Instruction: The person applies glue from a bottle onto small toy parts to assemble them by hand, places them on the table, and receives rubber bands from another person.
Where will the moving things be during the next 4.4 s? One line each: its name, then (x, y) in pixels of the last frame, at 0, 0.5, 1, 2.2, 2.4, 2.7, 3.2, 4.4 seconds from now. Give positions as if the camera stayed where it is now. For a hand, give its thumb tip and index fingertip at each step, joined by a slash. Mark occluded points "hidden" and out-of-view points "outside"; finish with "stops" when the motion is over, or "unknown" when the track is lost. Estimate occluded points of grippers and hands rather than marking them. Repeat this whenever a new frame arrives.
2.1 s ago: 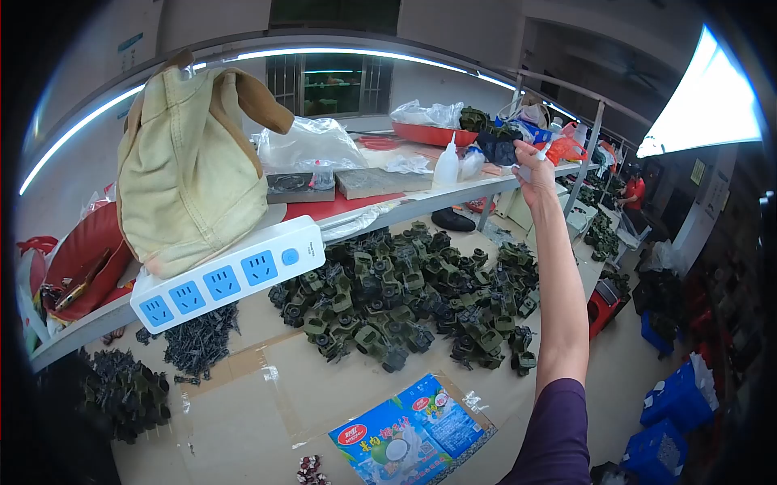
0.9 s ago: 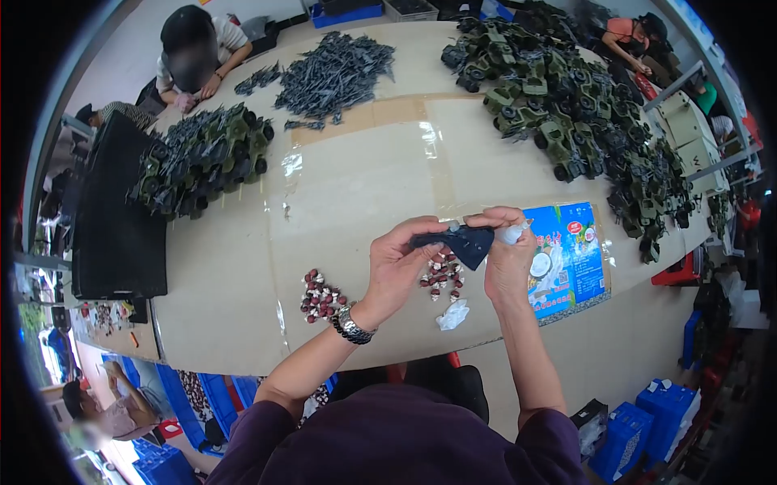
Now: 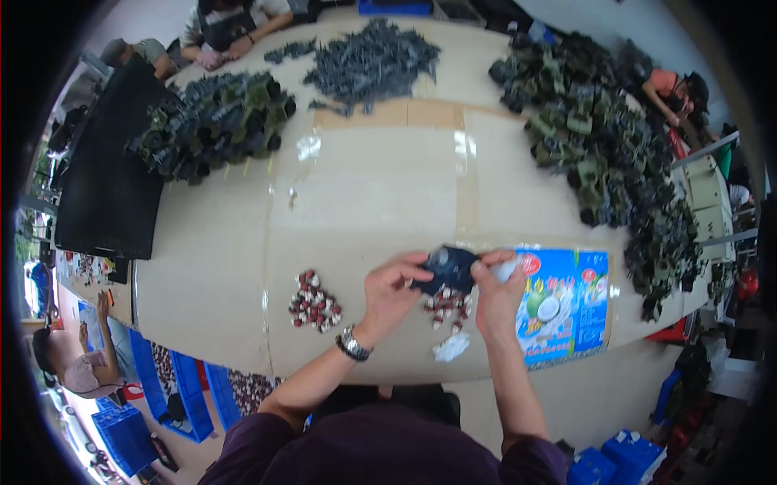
small white glue bottle: (505, 269) (524, 344) (521, 376) (600, 349) (624, 359) (602, 364) (611, 349) (685, 349)
dark navy cloth: (448, 269) (470, 321) (439, 354) (516, 323) (540, 329) (532, 338) (536, 317) (615, 290)
left hand: (421, 289)/(428, 274) (442, 334)/(457, 312) (406, 352)/(432, 354) (501, 329)/(511, 319) (537, 347)/(535, 320) (528, 386)/(517, 340) (534, 361)/(538, 312) (593, 355)/(619, 331)
right hand: (473, 267)/(488, 260) (484, 333)/(498, 330) (464, 385)/(488, 372) (577, 345)/(586, 323) (601, 373)/(603, 319) (585, 377)/(580, 323) (563, 332)/(569, 318) (677, 330)/(678, 313)

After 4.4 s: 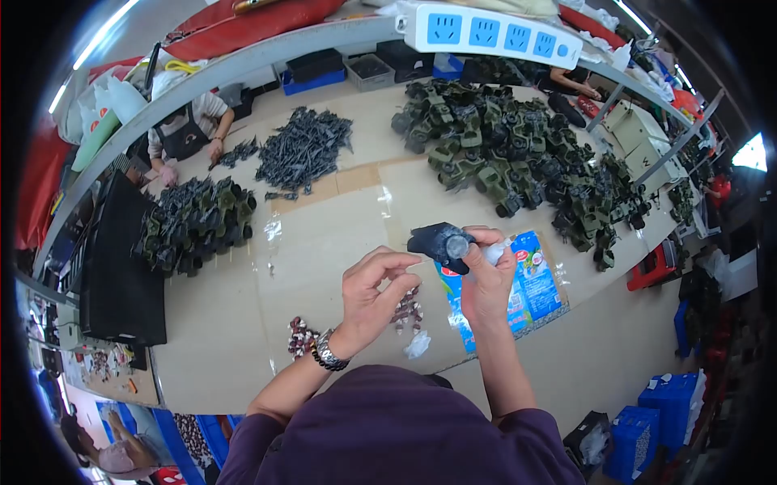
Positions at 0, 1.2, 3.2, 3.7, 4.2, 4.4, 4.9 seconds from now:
small white glue bottle: (492, 253) (668, 201) hidden (673, 146) (703, 122) (698, 113) (659, 74)
dark navy cloth: (442, 245) (641, 159) (579, 41) stops
left hand: (412, 276)/(413, 258) (383, 329)/(386, 318) unknown
right hand: (465, 245)/(469, 236) (656, 175)/(664, 169) unknown

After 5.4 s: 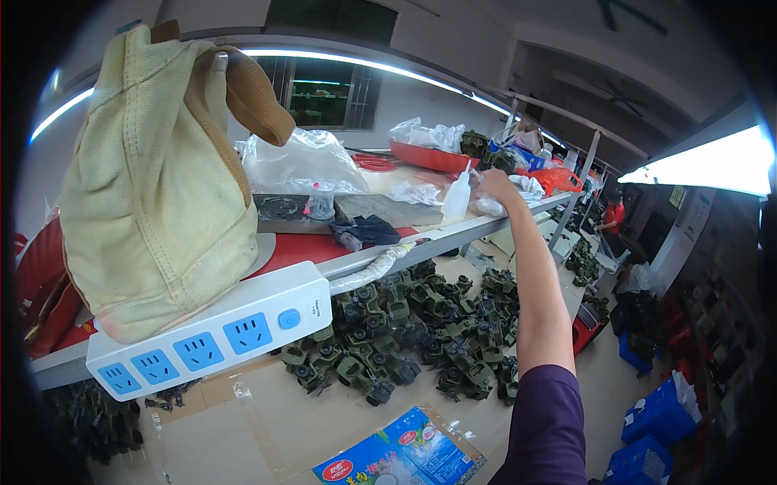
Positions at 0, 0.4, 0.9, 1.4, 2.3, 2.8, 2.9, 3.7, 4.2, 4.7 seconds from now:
small white glue bottle: (524, 174) (531, 166) (488, 431) outside outside outside outside outside outside outside
bright blue cloth: hidden (502, 148) (440, 395) outside outside outside outside outside outside outside
right hand: (477, 193)/(476, 184) (513, 161)/(512, 144) (492, 436)/(479, 357) outside outside outside outside outside outside outside

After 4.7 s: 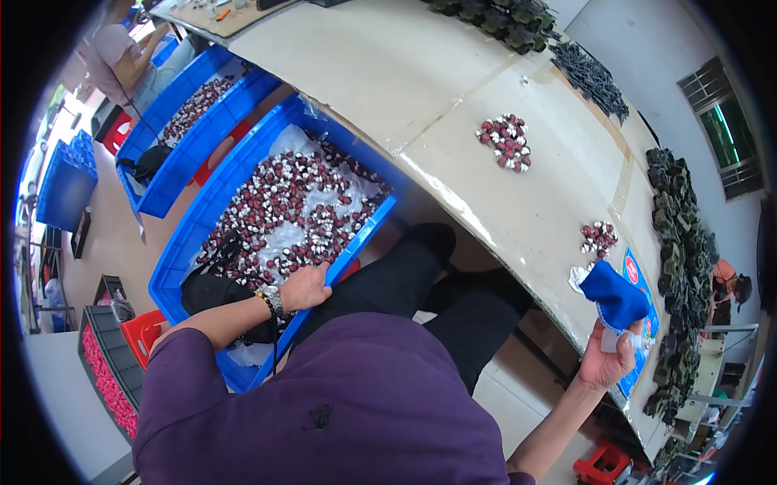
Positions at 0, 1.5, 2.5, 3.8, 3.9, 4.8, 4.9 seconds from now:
small white glue bottle: (617, 342) (586, 348) (546, 280) (568, 289) (572, 290) stops
bright blue cloth: (614, 296) (565, 303) (530, 256) (544, 254) (555, 264) (554, 275) (556, 275)
left hand: (326, 288)/(321, 275) (455, 313)/(427, 303) (544, 247)/(549, 247) (569, 237)/(569, 237) (576, 249)/(576, 249) (588, 278)/(582, 276) (588, 277)/(585, 277)
right hand: (624, 340)/(641, 303) (583, 345)/(594, 306) (539, 280)/(541, 272) (557, 286)/(561, 274) (561, 287)/(563, 274) (567, 304)/(572, 297) (570, 306)/(575, 299)

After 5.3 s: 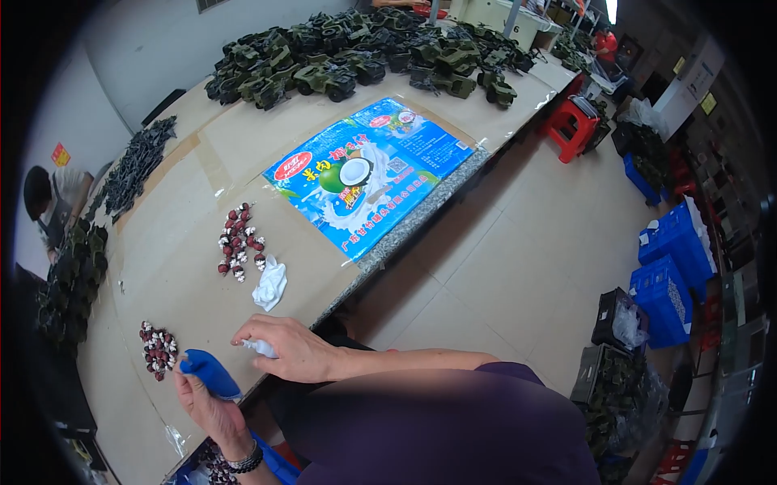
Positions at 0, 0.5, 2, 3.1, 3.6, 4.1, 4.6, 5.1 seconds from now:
small white glue bottle: (262, 348) (297, 265) (188, 265) (193, 264) (191, 268) stops
bright blue cloth: (210, 372) (278, 279) (315, 191) stops
left hand: (186, 369)/(190, 360) (239, 366)/(230, 352) (185, 291)/(178, 282) (180, 291)/(180, 288) (179, 295)/(181, 291) stops
right hand: (263, 358)/(245, 340) (276, 282)/(271, 242) (179, 281)/(181, 278) (184, 280)/(187, 277) stops

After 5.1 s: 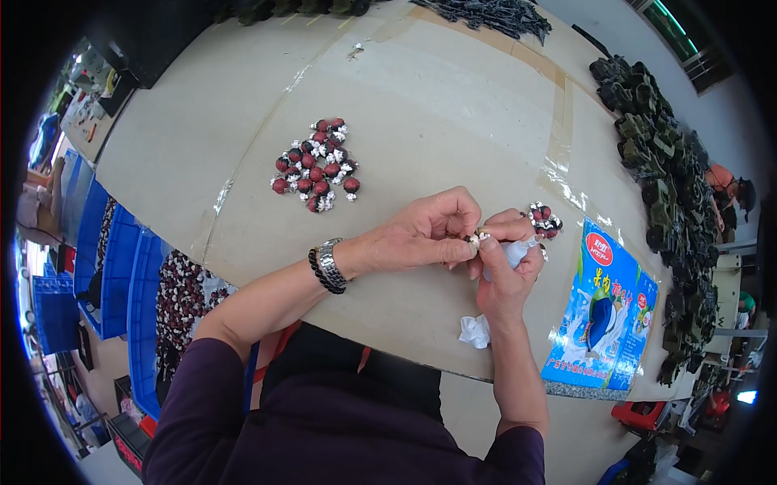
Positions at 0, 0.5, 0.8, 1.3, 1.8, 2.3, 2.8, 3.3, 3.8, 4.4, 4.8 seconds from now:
small white glue bottle: (512, 253) (511, 257) (519, 251) (537, 240) (534, 238) (533, 245) (528, 250) (527, 253) stops
small red and white toy figure: (476, 240) (468, 249) (462, 255) (462, 262) (465, 260) (465, 265) (463, 271) stops
left hand: (472, 250)/(470, 234) (464, 260)/(458, 243) (458, 266)/(455, 252) (456, 272)/(448, 255) (460, 273)/(463, 258) (459, 277)/(464, 263) (458, 282)/(460, 268) (451, 284)/(455, 269) stops
right hand: (483, 237)/(488, 236) (474, 252)/(485, 238) (499, 263)/(523, 224) (539, 257)/(553, 224) (548, 236)/(550, 220) (539, 245)/(548, 226) (530, 253)/(539, 231) (521, 255)/(536, 237) (515, 259)/(534, 240) stops

